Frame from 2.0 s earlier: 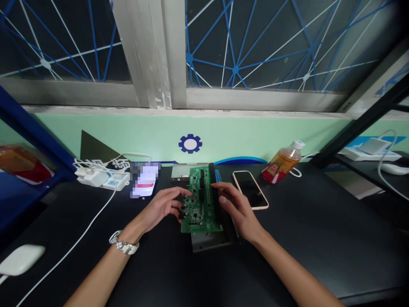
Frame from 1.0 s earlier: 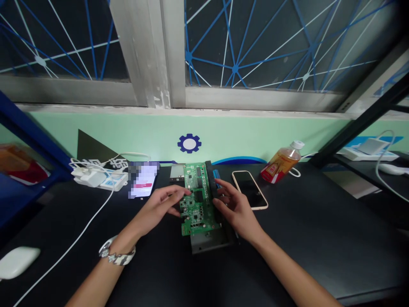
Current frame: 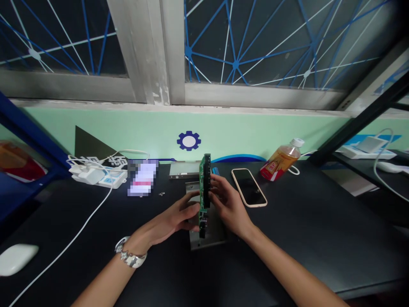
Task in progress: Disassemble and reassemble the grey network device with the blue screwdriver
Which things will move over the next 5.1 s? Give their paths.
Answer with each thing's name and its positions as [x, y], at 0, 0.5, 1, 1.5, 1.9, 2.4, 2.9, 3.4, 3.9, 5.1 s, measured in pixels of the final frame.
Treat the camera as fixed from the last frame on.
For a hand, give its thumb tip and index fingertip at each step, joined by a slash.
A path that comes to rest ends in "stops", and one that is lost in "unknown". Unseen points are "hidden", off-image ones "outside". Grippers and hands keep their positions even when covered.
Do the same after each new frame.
green circuit board: [204, 194] [200, 203] [191, 195] [192, 188] [194, 186] [198, 198] [198, 198] [194, 198] [204, 207] [195, 204]
left hand: [201, 207]/[208, 193] [199, 215]/[186, 172] [189, 196]/[173, 160] [180, 186]/[182, 182] [177, 184]/[177, 189] [182, 194]/[181, 192] [192, 196]/[197, 186] [182, 193]/[185, 190] [200, 193]/[197, 180] [183, 188]/[185, 176]
right hand: [208, 194]/[207, 177] [211, 194]/[200, 176] [197, 224]/[196, 210] [204, 211]/[203, 205] [208, 198]/[209, 201] [216, 200]/[212, 176] [197, 242]/[206, 182] [207, 205]/[205, 181] [202, 210]/[196, 185] [208, 199]/[203, 189]

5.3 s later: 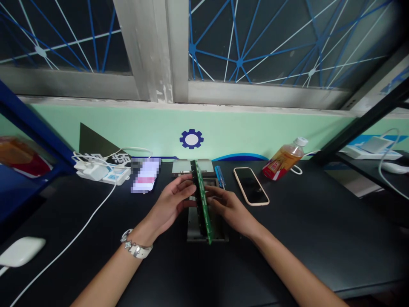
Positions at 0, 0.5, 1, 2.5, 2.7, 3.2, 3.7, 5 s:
green circuit board: [202, 201] [204, 189] [203, 205] [202, 188] [204, 196] [201, 198] stops
left hand: [196, 187]/[196, 177] [188, 184]/[185, 198] [189, 195]/[191, 181] [182, 195]/[191, 182] [182, 187]/[186, 170] [191, 193]/[197, 183] [196, 195]/[203, 187] [190, 184]/[192, 174]
right hand: [207, 199]/[200, 188] [215, 189]/[214, 183] [221, 198]/[214, 201] [228, 187]/[216, 185] [221, 190]/[214, 186] [211, 217]/[212, 181] [200, 232]/[202, 187] [210, 205]/[200, 190]

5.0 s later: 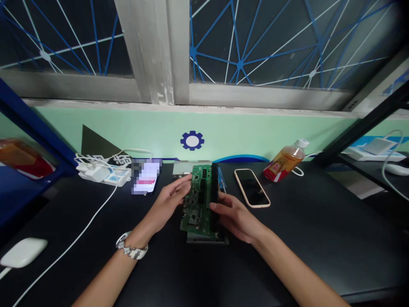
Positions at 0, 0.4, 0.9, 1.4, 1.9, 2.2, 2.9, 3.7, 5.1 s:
green circuit board: [201, 201] [198, 198] [215, 198] [217, 199] [205, 198] [202, 196] [204, 196] [204, 188] [203, 200]
grey metal device case tray: [210, 235] [210, 235] [210, 235] [212, 217] [220, 226] stops
left hand: [190, 186]/[193, 176] [183, 185]/[188, 174] [198, 197]/[207, 187] [194, 194]/[200, 189] [203, 196]/[207, 184] [200, 192]/[206, 186] [189, 188]/[194, 177] [189, 188]/[188, 197] [196, 197]/[194, 181]
right hand: [210, 207]/[200, 192] [208, 201]/[201, 189] [206, 202]/[201, 187] [214, 197]/[208, 186] [206, 200]/[202, 192] [210, 195]/[207, 194] [217, 194]/[211, 188] [220, 193]/[217, 190] [212, 213]/[216, 193]

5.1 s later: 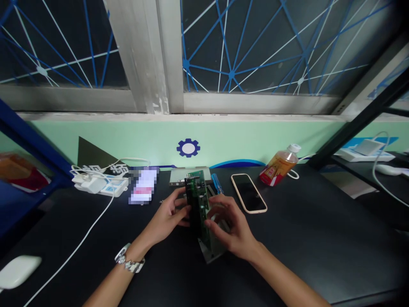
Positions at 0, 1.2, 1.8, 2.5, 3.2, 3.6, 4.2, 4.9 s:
green circuit board: [199, 209] [201, 207] [197, 210] [196, 208] [198, 203] [198, 199] [203, 210] [207, 211]
left hand: [192, 206]/[190, 189] [190, 203]/[189, 188] [191, 202]/[194, 189] [192, 200]/[189, 186] [179, 195]/[179, 196] [178, 197]/[177, 197] [184, 196]/[181, 210] [193, 203]/[189, 219]
right hand: [208, 222]/[211, 202] [209, 215]/[205, 209] [207, 209]/[205, 219] [198, 232]/[199, 222] [212, 213]/[220, 222] [213, 211]/[215, 216] [214, 203]/[221, 224] [224, 196]/[225, 224]

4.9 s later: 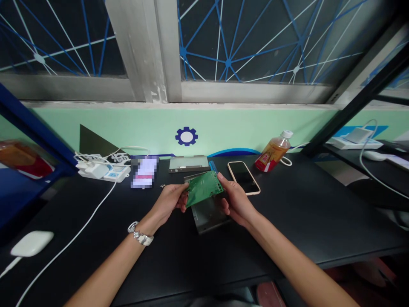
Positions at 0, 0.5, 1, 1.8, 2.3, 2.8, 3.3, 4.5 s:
green circuit board: [204, 188] [200, 195] [198, 196] [190, 178] [193, 197] [196, 197] [197, 204] [195, 202]
right hand: [219, 174]/[220, 198] [215, 180]/[216, 204] [212, 183]/[215, 206] [211, 186]/[207, 182] [212, 188]/[208, 173] [205, 211]/[197, 190] [206, 222]/[203, 205] [207, 205]/[209, 186]

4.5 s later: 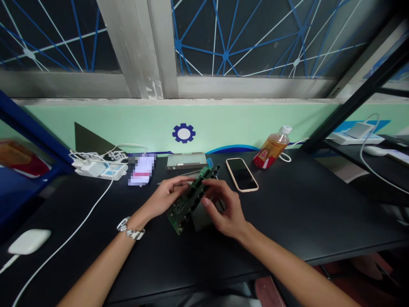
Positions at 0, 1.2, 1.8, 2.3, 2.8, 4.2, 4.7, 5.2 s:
green circuit board: [190, 200] [205, 195] [197, 182] [198, 183] [200, 196] [199, 183] [191, 185] [189, 179]
left hand: [190, 187]/[196, 179] [197, 199]/[201, 194] [182, 184]/[191, 186] [186, 211]/[199, 187] [188, 205]/[189, 166] [196, 193]/[196, 171] [195, 187]/[186, 166] [176, 175]/[183, 171]
right hand: [203, 202]/[205, 183] [197, 202]/[199, 172] [210, 182]/[213, 162] [209, 185]/[210, 166] [207, 193]/[202, 176] [202, 183]/[200, 173] [194, 203]/[199, 189] [206, 190]/[203, 183]

